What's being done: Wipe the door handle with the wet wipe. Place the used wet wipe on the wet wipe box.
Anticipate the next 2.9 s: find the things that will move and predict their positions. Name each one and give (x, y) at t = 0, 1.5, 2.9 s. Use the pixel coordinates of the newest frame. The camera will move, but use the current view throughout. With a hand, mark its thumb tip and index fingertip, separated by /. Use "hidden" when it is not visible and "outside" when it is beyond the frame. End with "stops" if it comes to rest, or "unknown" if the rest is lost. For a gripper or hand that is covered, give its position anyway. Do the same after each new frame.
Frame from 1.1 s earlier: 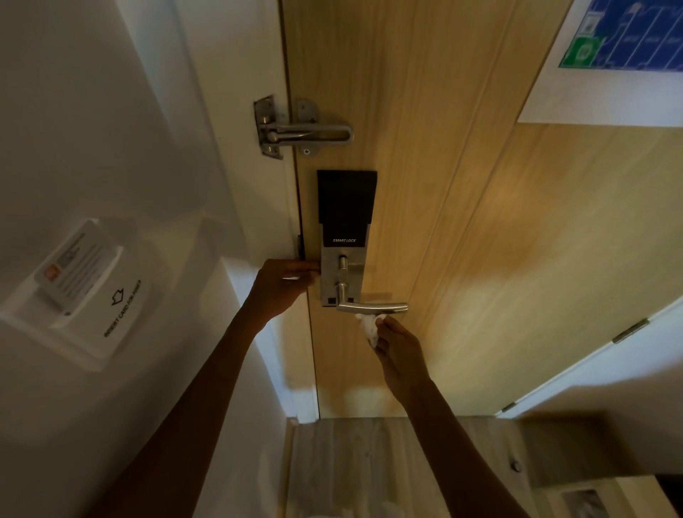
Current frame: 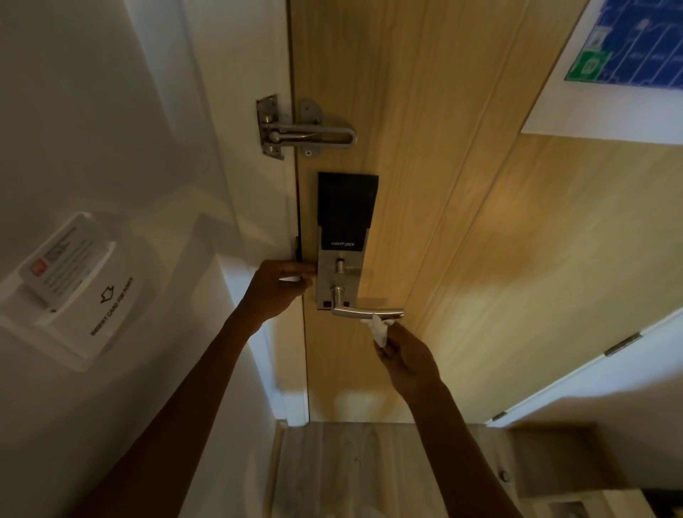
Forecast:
white wet wipe: (378, 329) outside outside
left hand: (310, 281)/(316, 268) (554, 438)/(557, 434) outside
right hand: (382, 328)/(378, 324) outside outside

